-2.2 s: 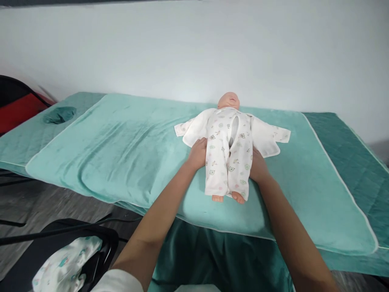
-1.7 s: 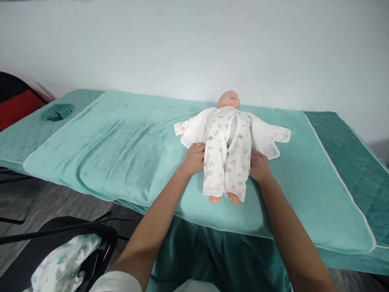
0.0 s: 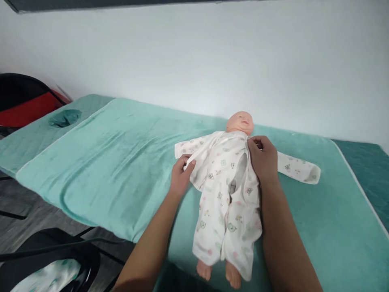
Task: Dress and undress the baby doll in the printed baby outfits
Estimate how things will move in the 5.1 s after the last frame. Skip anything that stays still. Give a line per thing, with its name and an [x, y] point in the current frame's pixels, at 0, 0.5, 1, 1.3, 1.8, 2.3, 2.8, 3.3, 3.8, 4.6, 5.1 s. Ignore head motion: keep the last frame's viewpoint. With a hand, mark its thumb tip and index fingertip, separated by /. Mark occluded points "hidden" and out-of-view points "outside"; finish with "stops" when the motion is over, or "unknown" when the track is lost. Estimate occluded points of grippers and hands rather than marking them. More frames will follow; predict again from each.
white printed baby shirt: [231, 161] [235, 159] [237, 166] [237, 168] stops
left hand: [195, 161]/[191, 169] [247, 199]/[244, 202] [225, 144]/[231, 139] [238, 135]/[248, 131] [237, 137]/[238, 138] [245, 132]/[245, 134] [245, 135]/[245, 136] [241, 139]/[244, 134] [238, 139]/[244, 139] [236, 148]/[240, 150] [241, 154]/[240, 153]
right hand: [251, 142]/[249, 143] [252, 141]/[248, 139] [253, 142]/[248, 138] [253, 141]/[247, 139] [249, 141]/[248, 140] [255, 139]/[250, 136] [246, 141]/[245, 137] [243, 142]/[245, 138] [253, 144]/[245, 142] [244, 157]/[248, 155] [247, 155]/[248, 156]

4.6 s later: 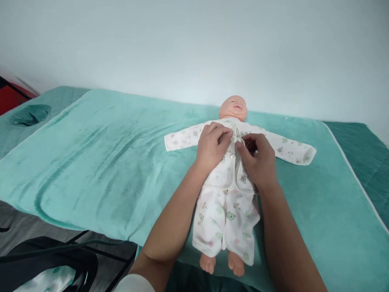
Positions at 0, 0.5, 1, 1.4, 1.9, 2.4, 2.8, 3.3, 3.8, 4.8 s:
white printed baby shirt: [231, 157] [233, 158] [234, 157] [233, 158] [233, 156] [234, 150] stops
left hand: [230, 134]/[234, 136] [235, 141]/[234, 140] [237, 136]/[237, 138] [235, 137]/[237, 142] [232, 140]/[234, 137] [239, 161]/[234, 161] [241, 157]/[233, 158] [242, 156]/[233, 157] [244, 157]/[232, 157] [240, 159]/[233, 157]
right hand: [239, 143]/[242, 141] [241, 141]/[242, 142] [244, 138]/[243, 136] [236, 144]/[240, 138] [235, 153]/[242, 143] [242, 166]/[248, 172] [239, 155]/[244, 161] [239, 151]/[242, 163] stops

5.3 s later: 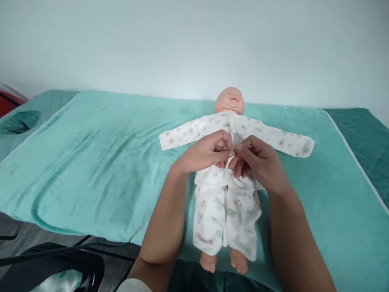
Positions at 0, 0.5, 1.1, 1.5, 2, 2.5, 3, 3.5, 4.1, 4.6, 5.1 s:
left hand: [239, 154]/[230, 151] [234, 153]/[227, 151] [227, 158]/[227, 153] [226, 155]/[229, 152] [231, 144]/[228, 141] [232, 151]/[228, 146] [231, 156]/[231, 153] [227, 135]/[241, 129] [210, 128]/[218, 125] [175, 148]/[170, 132] [163, 141]/[164, 131]
right hand: [235, 144]/[241, 156] [230, 149]/[233, 152] [232, 148]/[231, 152] [237, 144]/[238, 145] [241, 141]/[242, 142] [239, 142]/[238, 143] [240, 141]/[238, 142] [242, 141]/[237, 130] [242, 139]/[241, 125] [285, 157]/[295, 144] [294, 162]/[299, 151]

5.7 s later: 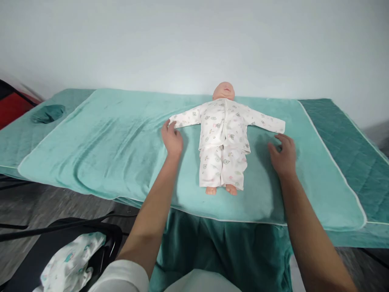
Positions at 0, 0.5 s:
left hand: [175, 133]/[177, 122] [204, 187]/[203, 180]
right hand: [269, 144]/[272, 136] [235, 189]/[238, 184]

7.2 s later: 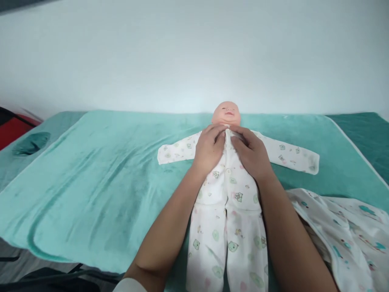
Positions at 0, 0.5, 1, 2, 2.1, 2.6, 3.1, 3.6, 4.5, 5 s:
left hand: [222, 133]/[231, 129] [220, 134]/[234, 130] [222, 136]/[236, 135] [226, 151]/[231, 146] [226, 151]/[231, 147] [221, 153]/[234, 149] [218, 161]/[228, 165] [230, 173]/[229, 176] stops
right hand: [233, 139]/[228, 130] [234, 139]/[231, 126] [236, 138]/[233, 128] [237, 160]/[230, 152] [236, 160]/[228, 152] [237, 161]/[235, 152] [238, 163]/[237, 172] [235, 166]/[234, 173] [233, 168]/[231, 173] [257, 155]/[261, 161]

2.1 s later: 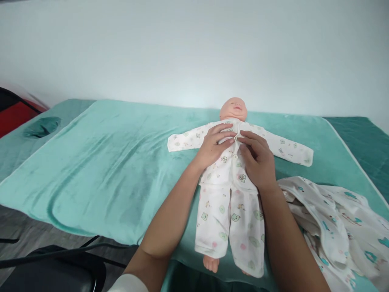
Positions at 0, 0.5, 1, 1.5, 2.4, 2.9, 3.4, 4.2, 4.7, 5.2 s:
white printed baby shirt: [233, 155] [233, 154] [233, 154] [233, 154] [233, 153] [235, 152] [235, 146] [233, 146] [232, 145] [237, 142]
left hand: [233, 140]/[238, 136] [230, 141]/[241, 138] [226, 148]/[235, 151] [236, 158]/[236, 160] [236, 157]/[237, 159] [237, 157]/[235, 158] [172, 134]/[170, 132] [202, 131]/[206, 125] [197, 131]/[203, 124] [197, 129]/[198, 130]
right hand: [243, 146]/[236, 140] [243, 148]/[242, 140] [245, 149]/[243, 157] [241, 151]/[240, 158] [240, 153]/[237, 158] [260, 144]/[263, 150] [291, 154]/[294, 158] [263, 129]/[255, 126] [243, 133]/[234, 121] [202, 132]/[200, 130]

